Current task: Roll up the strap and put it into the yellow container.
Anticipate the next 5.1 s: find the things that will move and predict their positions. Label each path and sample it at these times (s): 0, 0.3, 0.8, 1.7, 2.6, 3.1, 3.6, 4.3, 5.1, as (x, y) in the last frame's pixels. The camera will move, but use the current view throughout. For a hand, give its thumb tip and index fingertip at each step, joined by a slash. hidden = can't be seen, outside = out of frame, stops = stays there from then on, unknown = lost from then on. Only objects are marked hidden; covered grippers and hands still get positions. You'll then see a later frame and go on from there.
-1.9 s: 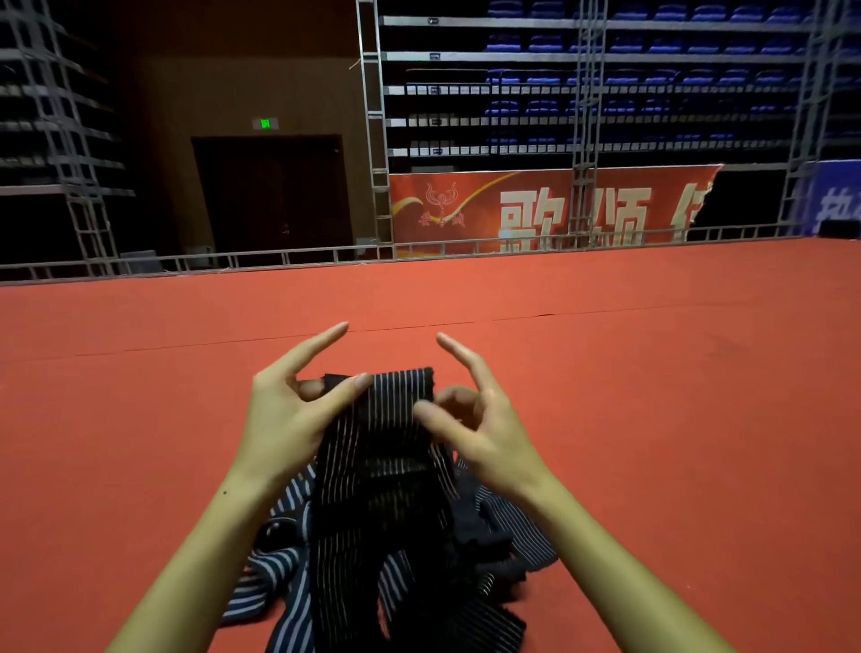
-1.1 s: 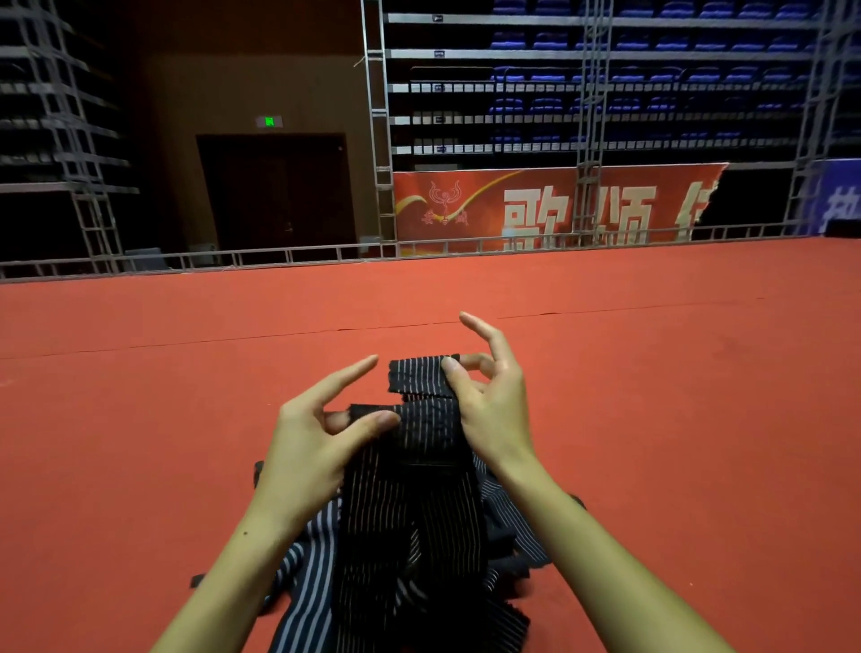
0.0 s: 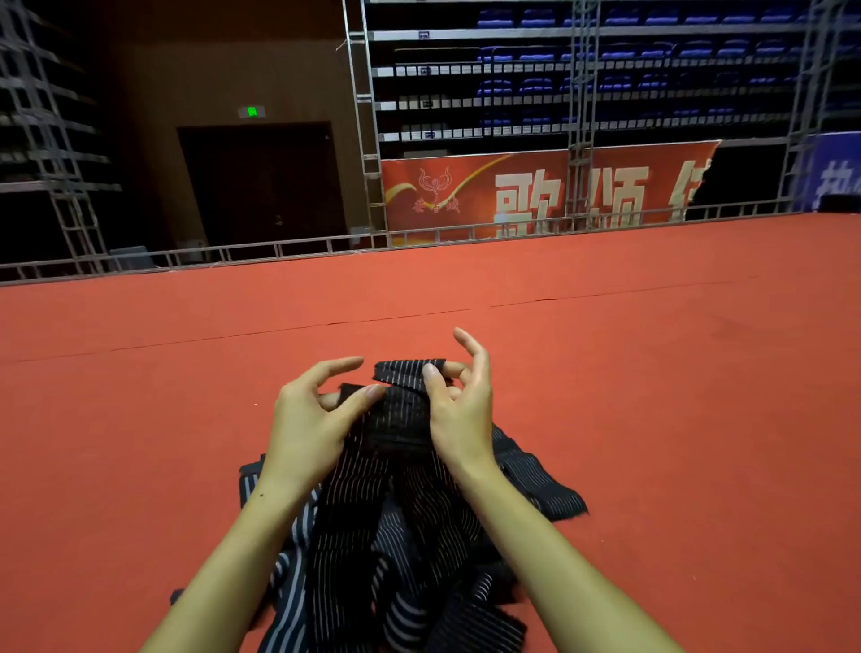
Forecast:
black strap with thin white stripes: (397, 438) (395, 438) (347, 454) (414, 429) (426, 434) (366, 420) (362, 411) (365, 409) (351, 423)
left hand: (380, 388)/(366, 360) (360, 386)/(344, 353) (331, 388)/(314, 350) (398, 368)/(378, 333) (414, 410)/(374, 345) (336, 336)/(320, 312) (342, 344)/(332, 328) (361, 347)/(334, 316) (364, 338)/(369, 293)
right hand: (429, 367)/(454, 329) (430, 366)/(460, 317) (447, 376)/(475, 319) (458, 353)/(468, 316) (471, 331)/(500, 298) (402, 350)/(431, 332) (387, 376)/(402, 369) (391, 412)/(417, 332) (391, 354)/(395, 296)

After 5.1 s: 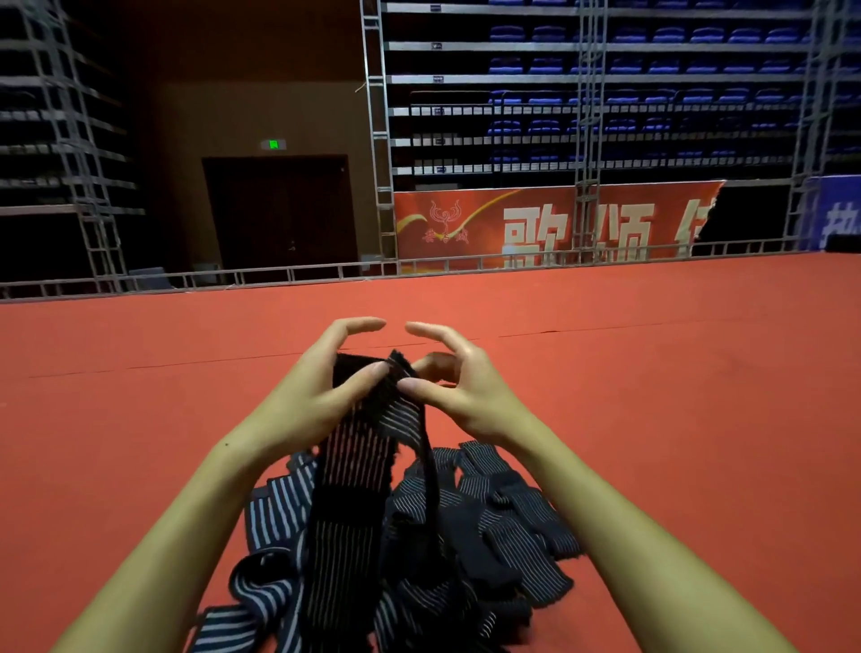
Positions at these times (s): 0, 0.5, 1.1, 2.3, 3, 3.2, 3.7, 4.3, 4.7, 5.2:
black strap with thin white stripes: (363, 451) (409, 465) (418, 484) (407, 488) (392, 472) (386, 466) (389, 471) (369, 517) (371, 583) outside
left hand: (380, 369)/(385, 327) (367, 387)/(367, 387) (387, 412)/(391, 398) (365, 389)/(392, 387) (387, 378)/(388, 374) (367, 346)/(380, 365) (374, 384)/(378, 361) (337, 409)/(347, 404) (345, 485)/(343, 445) (325, 561)/(346, 539)
right hand: (404, 385)/(409, 330) (420, 402)/(426, 349) (422, 406)/(437, 360) (411, 403)/(439, 349) (423, 394)/(422, 372) (419, 378)/(415, 360) (425, 386)/(420, 367) (398, 414)/(400, 401) (417, 496)/(421, 465) (418, 569)/(414, 529)

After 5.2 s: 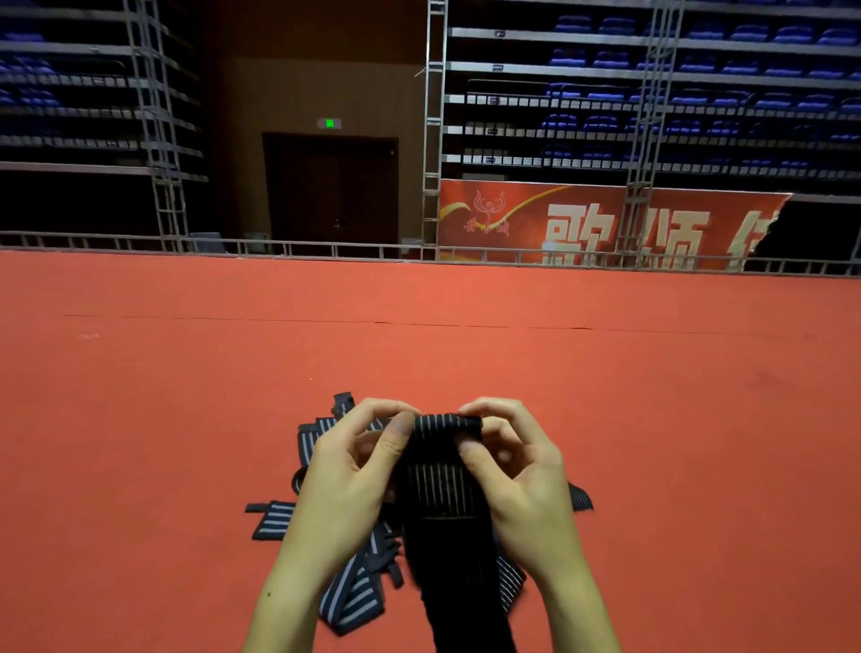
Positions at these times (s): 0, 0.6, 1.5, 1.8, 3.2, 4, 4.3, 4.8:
black strap with thin white stripes: (444, 485) (426, 484) (440, 468) (442, 479) (466, 557) (448, 495) stops
left hand: (409, 413)/(418, 410) (405, 456)/(410, 424) (417, 431)/(427, 408) (417, 419)/(422, 408) (448, 506)/(462, 483) (435, 484)/(433, 455) (425, 489)/(432, 450) (439, 469)/(431, 438)
right hand: (461, 442)/(462, 411) (447, 452)/(450, 428) (464, 436)/(470, 406) (460, 445)/(467, 414) (500, 523)/(508, 483) (467, 509)/(482, 452) (481, 484)/(486, 448) (473, 495)/(481, 455)

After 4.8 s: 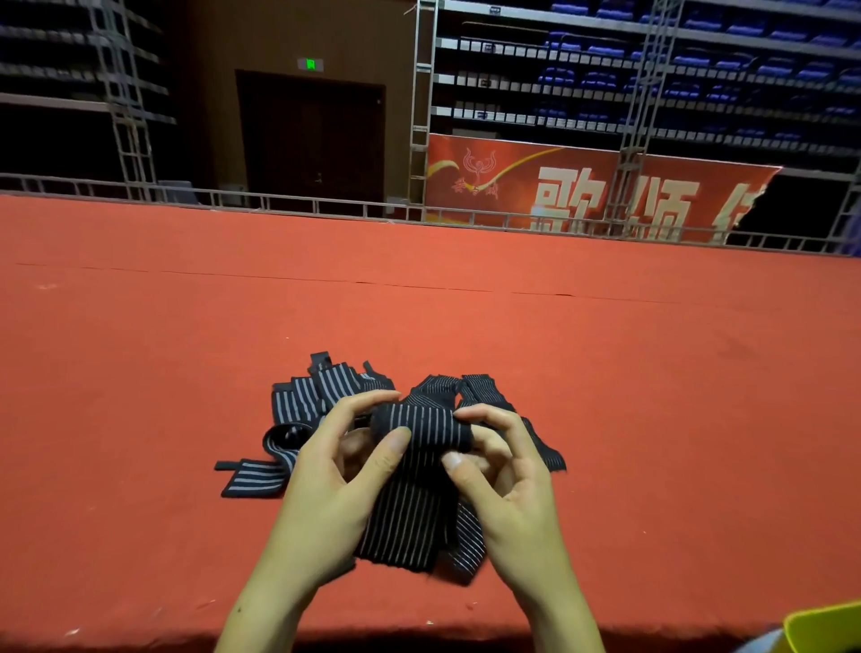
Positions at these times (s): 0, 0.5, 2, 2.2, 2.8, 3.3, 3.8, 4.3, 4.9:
black strap with thin white stripes: (417, 458) (421, 464) (449, 454) (532, 470) outside outside outside outside hidden
left hand: (410, 431)/(402, 399) (395, 467)/(398, 414) (446, 473)/(444, 435) (537, 496)/(523, 451) outside outside outside outside (759, 561)/(714, 497)
right hand: (446, 458)/(456, 417) (443, 455)/(455, 412) (466, 482)/(490, 423) (548, 486)/(572, 443) outside outside outside outside (829, 593)/(850, 564)

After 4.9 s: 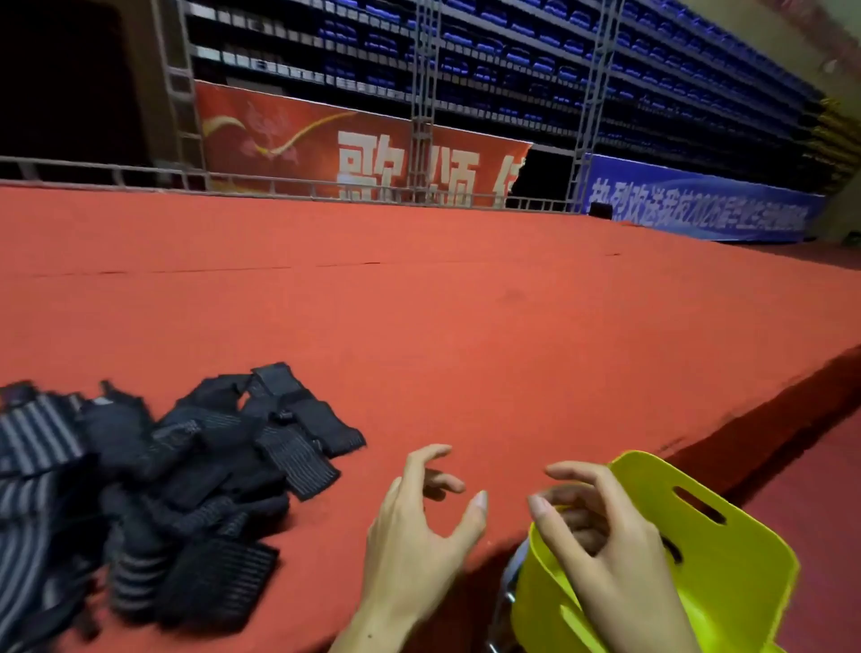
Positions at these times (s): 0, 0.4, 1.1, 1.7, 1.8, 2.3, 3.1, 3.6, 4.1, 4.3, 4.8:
black strap with thin white stripes: hidden (145, 458) (121, 453) (104, 415) (99, 410) (72, 416) (64, 404) (101, 423) (54, 467) (17, 483) outside
left hand: (484, 502)/(453, 450) (121, 493)/(87, 465) (107, 453)/(77, 435) (78, 393)/(33, 335) (68, 378)/(15, 318) (75, 375)/(5, 273) outside (4, 354)/outside (20, 369)/outside (18, 400)/outside outside
right hand: (530, 513)/(543, 481) (208, 489)/(219, 459) (143, 442)/(153, 403) (119, 422)/(146, 324) (116, 420)/(139, 320) (93, 334)/(132, 262) (118, 385)/(152, 300) (120, 335)/(153, 257) (86, 410)/(155, 325) (84, 358)/(129, 299) (87, 389)/(99, 325)

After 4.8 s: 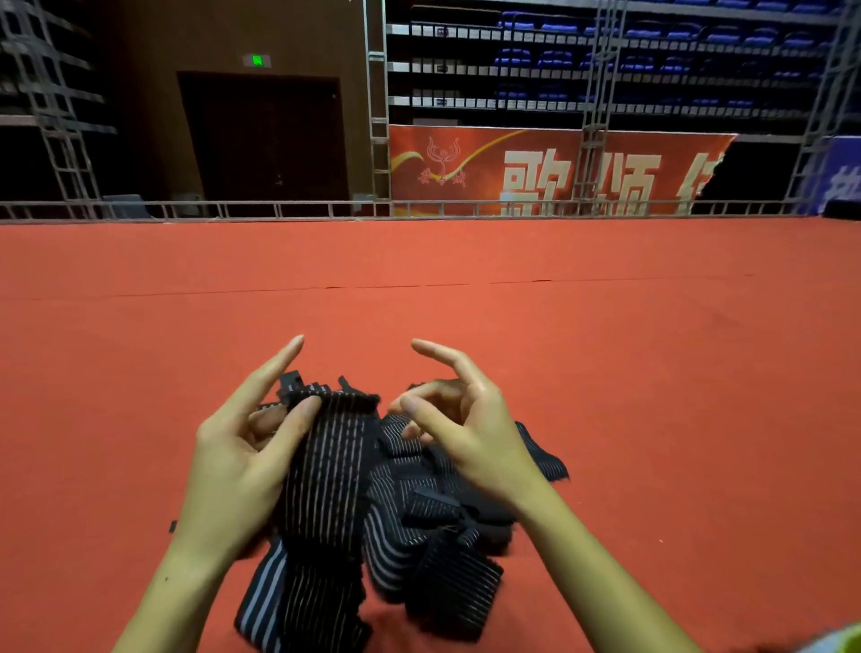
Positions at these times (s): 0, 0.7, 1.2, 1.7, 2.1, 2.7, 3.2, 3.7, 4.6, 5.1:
black strap with thin white stripes: (327, 512) (336, 525) (361, 520) (355, 491) (348, 479) (362, 482) (368, 483) stops
black strap with thin white stripes: (444, 512) (431, 515) (449, 484) (460, 472) (461, 513) stops
left hand: (313, 408)/(299, 339) (341, 430)/(320, 375) (382, 441)/(376, 386) (392, 412)/(391, 363) (361, 403)/(351, 354) (376, 413)/(356, 365) (369, 410)/(364, 387) (360, 394)/(366, 373) (356, 344)/(364, 313) (342, 286)/(349, 288)
right hand: (409, 400)/(416, 347) (428, 504)/(425, 449) (420, 442)/(416, 392) (409, 408)/(399, 340) (435, 410)/(431, 372) (407, 401)/(416, 369) (416, 389)/(418, 367) (412, 385)/(407, 362) (412, 340)/(407, 310) (411, 319)/(410, 288)

